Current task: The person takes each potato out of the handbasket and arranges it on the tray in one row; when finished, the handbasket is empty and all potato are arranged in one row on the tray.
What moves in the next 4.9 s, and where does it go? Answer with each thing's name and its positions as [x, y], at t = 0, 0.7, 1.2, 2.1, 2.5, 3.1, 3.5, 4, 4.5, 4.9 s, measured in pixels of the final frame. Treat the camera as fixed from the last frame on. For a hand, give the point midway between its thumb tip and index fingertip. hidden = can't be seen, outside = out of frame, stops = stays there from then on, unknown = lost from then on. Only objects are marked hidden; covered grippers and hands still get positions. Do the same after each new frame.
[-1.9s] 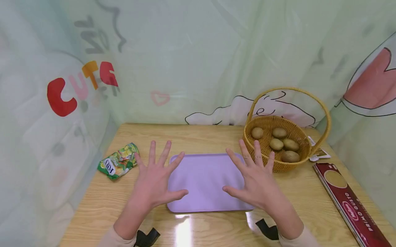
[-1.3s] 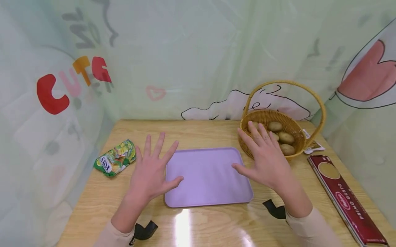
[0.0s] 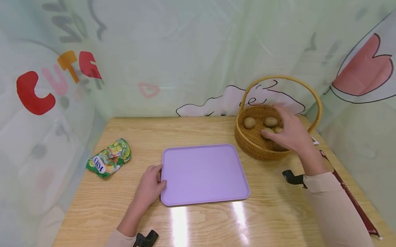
small pale yellow potato: [267, 132] [267, 132] [267, 132] [263, 137] [262, 137] [263, 130] [252, 126] [233, 127] [213, 137] [200, 142]
right hand: [277, 118] [279, 125] [275, 127] [270, 134] [269, 135] [270, 130] [260, 127] [239, 129] [220, 137] [208, 142]

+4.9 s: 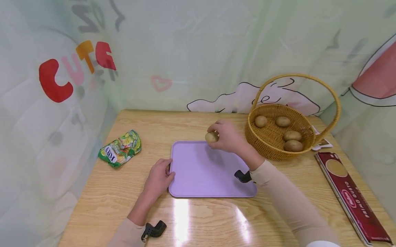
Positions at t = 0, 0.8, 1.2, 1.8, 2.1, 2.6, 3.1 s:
small pale yellow potato: [211, 138] [188, 145] [182, 147] stops
right hand: [218, 139] [195, 146] [189, 147] [190, 148] [198, 145] [224, 132] [255, 118]

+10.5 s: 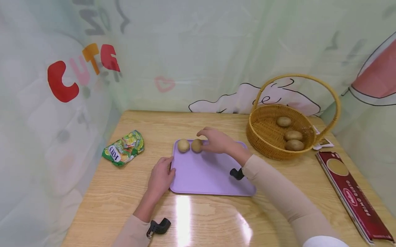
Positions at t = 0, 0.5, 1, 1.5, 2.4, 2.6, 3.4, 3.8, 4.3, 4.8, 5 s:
large brown potato: [295, 145] [295, 145] [295, 145] [294, 145] [292, 144] [292, 144] [282, 138] [273, 130] [260, 127] [243, 130] [234, 133]
right hand: [209, 141] [227, 130] [251, 126] [277, 129] [297, 144] [297, 144] [287, 134] [280, 131] [269, 129] [249, 132] [241, 135]

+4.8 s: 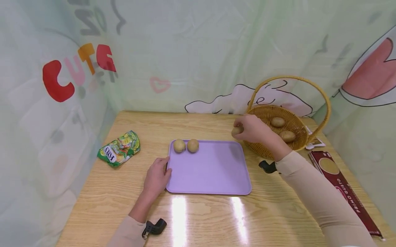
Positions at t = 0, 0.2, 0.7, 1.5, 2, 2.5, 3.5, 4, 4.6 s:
large brown potato: [238, 130] [229, 133] [215, 141] [205, 144] [207, 144] stops
right hand: [244, 132] [236, 135] [222, 141] [211, 141] [216, 141] [218, 138] [249, 118] [260, 112] [270, 109]

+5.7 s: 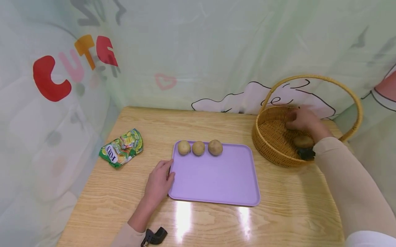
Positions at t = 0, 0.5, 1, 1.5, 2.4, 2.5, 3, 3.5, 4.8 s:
oval light brown potato: hidden [288, 128] [285, 122] [279, 119] [258, 134] [252, 136] [237, 146] [231, 149] [231, 150]

